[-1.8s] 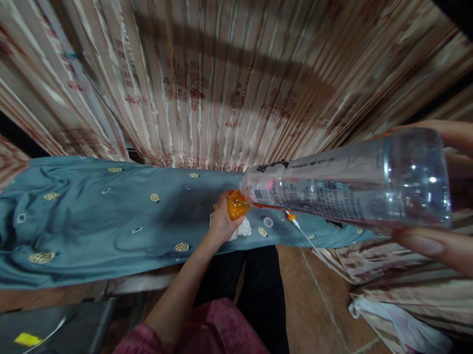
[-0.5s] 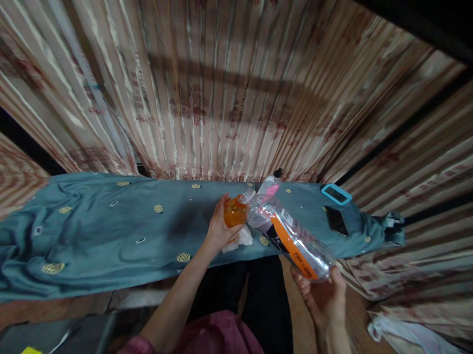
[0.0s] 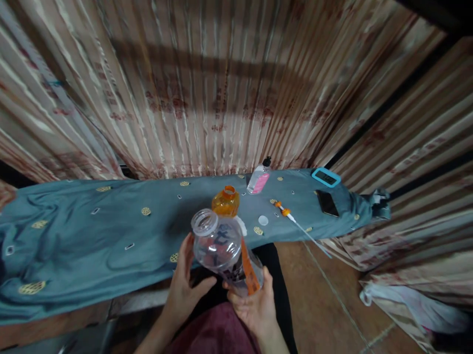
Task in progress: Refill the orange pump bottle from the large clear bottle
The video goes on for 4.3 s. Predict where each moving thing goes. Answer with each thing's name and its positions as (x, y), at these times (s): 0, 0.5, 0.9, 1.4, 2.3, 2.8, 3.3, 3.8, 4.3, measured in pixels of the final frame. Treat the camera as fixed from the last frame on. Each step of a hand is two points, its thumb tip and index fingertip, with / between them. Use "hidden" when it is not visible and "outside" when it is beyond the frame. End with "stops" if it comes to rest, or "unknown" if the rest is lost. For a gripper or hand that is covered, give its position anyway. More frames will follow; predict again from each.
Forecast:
large clear plastic bottle: (228, 254) (189, 265) (198, 268) (205, 265) (196, 275) (163, 254) (181, 249) (154, 215) (151, 214)
white bottle cap: (263, 220) (263, 220) (263, 220) (241, 249) (222, 264) (183, 233) (196, 241) (148, 194) (137, 195)
left hand: (213, 270)/(195, 237) (206, 288)/(192, 289) (202, 284)/(185, 262) (194, 285)/(187, 260) (177, 291)/(179, 264) (167, 267)/(151, 248) (172, 259)/(167, 238) (172, 232)/(152, 223) (170, 228)/(153, 225)
right hand: (262, 265)/(232, 273) (246, 266)/(231, 262) (259, 225)/(269, 212) (236, 260)/(231, 239) (221, 272)/(226, 267) (226, 248)/(224, 239) (199, 255)/(191, 228) (230, 244)/(228, 227) (287, 218)/(292, 210)

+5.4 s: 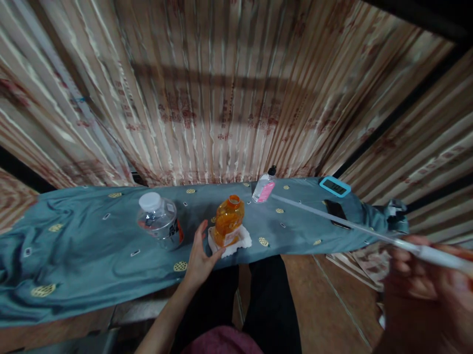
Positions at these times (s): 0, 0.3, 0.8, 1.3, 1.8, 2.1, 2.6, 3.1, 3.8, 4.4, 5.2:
orange pump head with tube: (316, 219) (359, 212) (241, 184) (230, 192) (234, 191) (234, 193) (237, 193) (233, 193) stops
left hand: (222, 246)/(205, 223) (229, 243)/(212, 218) (234, 230)/(221, 207) stops

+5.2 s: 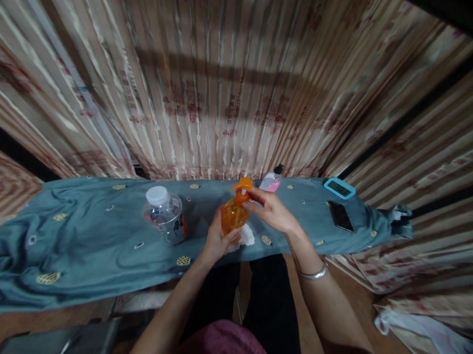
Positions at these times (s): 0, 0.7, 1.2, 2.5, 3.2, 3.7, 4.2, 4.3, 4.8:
white wiping cloth: (245, 237) (245, 237) (245, 237) (245, 237) (233, 245) (246, 241) (253, 211) (249, 206) (255, 212)
right hand: (238, 204)/(235, 196) (231, 204)/(241, 194) (231, 205)/(234, 193) (230, 198)/(236, 193) (238, 233)/(239, 231) (253, 229)/(255, 238) (258, 208)/(251, 203) (249, 204)/(243, 206) (251, 209)/(239, 211)

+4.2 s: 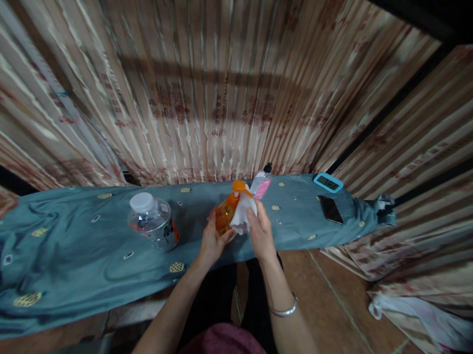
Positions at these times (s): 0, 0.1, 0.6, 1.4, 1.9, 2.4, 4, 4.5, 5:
white wiping cloth: (243, 211) (240, 206) (247, 212) (229, 194) (245, 201) (245, 210) (242, 190) (234, 191) (227, 193)
left hand: (234, 228)/(220, 206) (233, 228)/(218, 206) (233, 229)/(220, 208) (233, 230)/(223, 208) (232, 230)/(221, 205) (229, 228)/(212, 206) (240, 229)/(211, 201) (239, 232)/(214, 201) (236, 233)/(217, 203)
right hand: (248, 208)/(242, 203) (238, 205)/(234, 207) (243, 210)/(232, 212) (240, 194)/(236, 205) (244, 197)/(235, 203) (240, 207)/(231, 212) (242, 196)/(233, 202) unknown

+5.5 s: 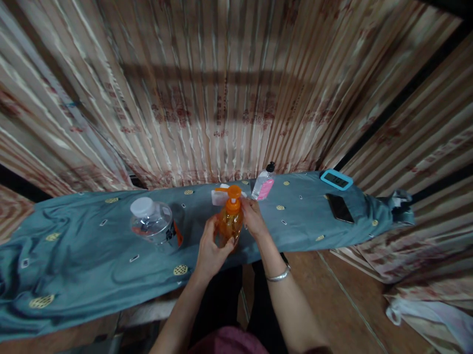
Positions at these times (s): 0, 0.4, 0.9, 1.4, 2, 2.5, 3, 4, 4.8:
large clear plastic bottle: (156, 225) (156, 225) (156, 225) (156, 225) (156, 225) (156, 225) (156, 225) (164, 224) (208, 226)
white bottle cap: (141, 206) (141, 206) (141, 206) (141, 206) (141, 206) (141, 206) (141, 206) (159, 206) (207, 206)
orange translucent bottle: (230, 224) (230, 225) (223, 224) (227, 203) (268, 191) (271, 190) (270, 195) stops
orange pump head with tube: (233, 200) (232, 201) (225, 196) (227, 173) (279, 168) stops
white wiping cloth: (220, 197) (226, 211) (234, 228) (240, 242) (241, 236) (241, 236) (241, 236) (213, 225) hidden
left hand: (230, 238)/(222, 217) (240, 238)/(218, 214) (231, 234)/(216, 217) (236, 212)/(220, 196) (270, 203)/(264, 190) (262, 211)/(256, 192) (231, 233)/(226, 220) (181, 233)/(156, 219) (217, 239)/(198, 220)
right hand: (235, 193)/(233, 205) (233, 211)/(229, 217) (232, 221)/(229, 234) (237, 226)/(235, 233) (255, 214)/(266, 198) (258, 207)/(271, 200) (258, 221)/(276, 215) (217, 226)/(211, 222) unknown

